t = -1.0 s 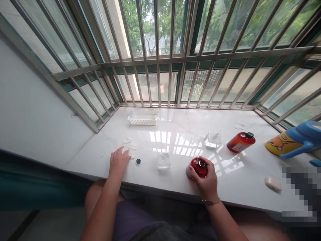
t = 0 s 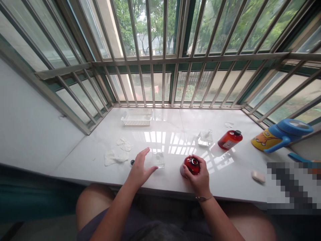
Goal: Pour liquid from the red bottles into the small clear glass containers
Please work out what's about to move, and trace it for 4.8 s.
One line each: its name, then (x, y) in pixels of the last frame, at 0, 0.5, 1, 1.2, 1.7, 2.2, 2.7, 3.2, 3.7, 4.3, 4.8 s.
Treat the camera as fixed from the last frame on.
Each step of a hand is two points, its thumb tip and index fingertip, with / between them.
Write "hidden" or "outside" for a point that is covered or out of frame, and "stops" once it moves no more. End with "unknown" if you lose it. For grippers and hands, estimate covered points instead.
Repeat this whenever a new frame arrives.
red bottle with label: (191, 166) (193, 164) (193, 164) (193, 164) (193, 164) (191, 163) (169, 165) (167, 170) (167, 175) stops
small square clear glass container: (159, 160) (159, 159) (173, 175) (185, 183) (209, 185) (219, 180) (196, 175) (190, 175) (189, 179) stops
left hand: (155, 165)/(150, 151) (161, 166)/(156, 153) (177, 186)/(171, 164) (188, 199)/(182, 171) (184, 163)/(181, 152) (198, 174)/(193, 152) (174, 177)/(166, 153) (170, 181)/(169, 160) (169, 187)/(171, 165) (170, 190)/(171, 166) (171, 191)/(172, 167)
right hand: (185, 165)/(193, 156) (193, 175)/(207, 164) (183, 193)/(189, 175) (184, 195)/(192, 174) (204, 194)/(214, 177) (214, 188)/(224, 174) (193, 185)/(202, 170) (188, 186)/(195, 169) (186, 189)/(191, 170) (189, 189)/(190, 170) (191, 189)/(190, 168)

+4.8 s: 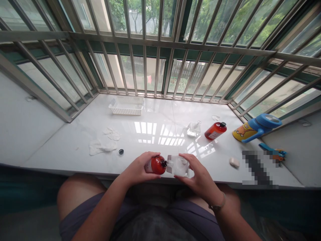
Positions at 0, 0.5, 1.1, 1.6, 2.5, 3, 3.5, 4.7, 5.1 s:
right hand: (178, 175)/(179, 156) (178, 173)/(178, 154) (179, 172)/(178, 154) (181, 171)/(178, 154) (184, 171)/(179, 154) (184, 171)/(178, 154) (184, 169)/(178, 154) (187, 168)/(178, 153) (187, 168)/(178, 154)

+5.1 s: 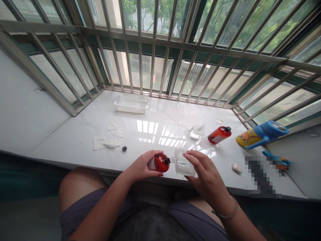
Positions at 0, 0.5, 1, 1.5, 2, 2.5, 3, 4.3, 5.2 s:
small square clear glass container: (185, 163) (186, 162) (186, 162) (185, 162) (185, 161) (184, 159) (183, 159) (179, 157) (182, 154)
right hand: (191, 169)/(184, 155) (193, 168)/(184, 155) (194, 168)/(183, 156) (195, 168)/(183, 156) (195, 166)/(182, 156) (193, 165)/(180, 156) (193, 164)/(179, 156) (190, 163)/(176, 156) (191, 159)/(178, 150)

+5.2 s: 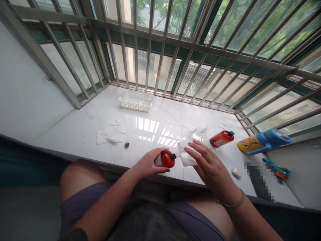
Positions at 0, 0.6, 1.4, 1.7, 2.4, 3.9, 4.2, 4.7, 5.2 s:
red bottle with label: (166, 159) (166, 159) (166, 158) (166, 158) (165, 158) (162, 157) (160, 149) (160, 142) (160, 142)
right hand: (196, 160)/(185, 149) (196, 159)/(184, 149) (197, 158)/(182, 150) (197, 158)/(181, 151) (196, 156)/(180, 151) (185, 161)/(188, 147) (185, 164)/(194, 154) (192, 163)/(200, 153) (201, 167)/(204, 162)

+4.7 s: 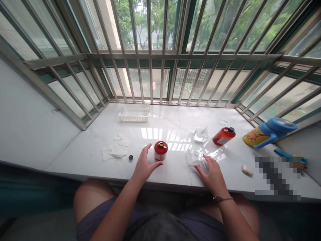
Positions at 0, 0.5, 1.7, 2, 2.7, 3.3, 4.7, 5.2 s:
small black bottle cap: (131, 157) (131, 157) (131, 157) (131, 157) (131, 157) (131, 157) (161, 143) (161, 143)
small piece of white tissue: (123, 143) (123, 143) (125, 145) (160, 168) (166, 167) (129, 138) stops
left hand: (160, 161)/(151, 145) (125, 156)/(125, 155) (132, 147)/(131, 149) (160, 174)/(163, 174) (162, 166)/(161, 168) (135, 157)/(135, 152) (164, 147)/(163, 145) (166, 146)/(164, 141)
right hand: (196, 166)/(203, 156) (206, 169)/(208, 164) (217, 167)/(219, 164) (217, 167)/(220, 164) (218, 167)/(219, 165) stops

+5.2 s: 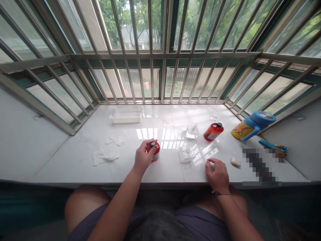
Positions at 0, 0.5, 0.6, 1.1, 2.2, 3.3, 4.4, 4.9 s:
left hand: (156, 146)/(155, 141) (161, 149)/(153, 141) (161, 146)/(153, 142) (155, 147)/(156, 139) (155, 147)/(155, 141) (164, 148)/(155, 142) (160, 148)/(157, 145) (157, 153)/(152, 142)

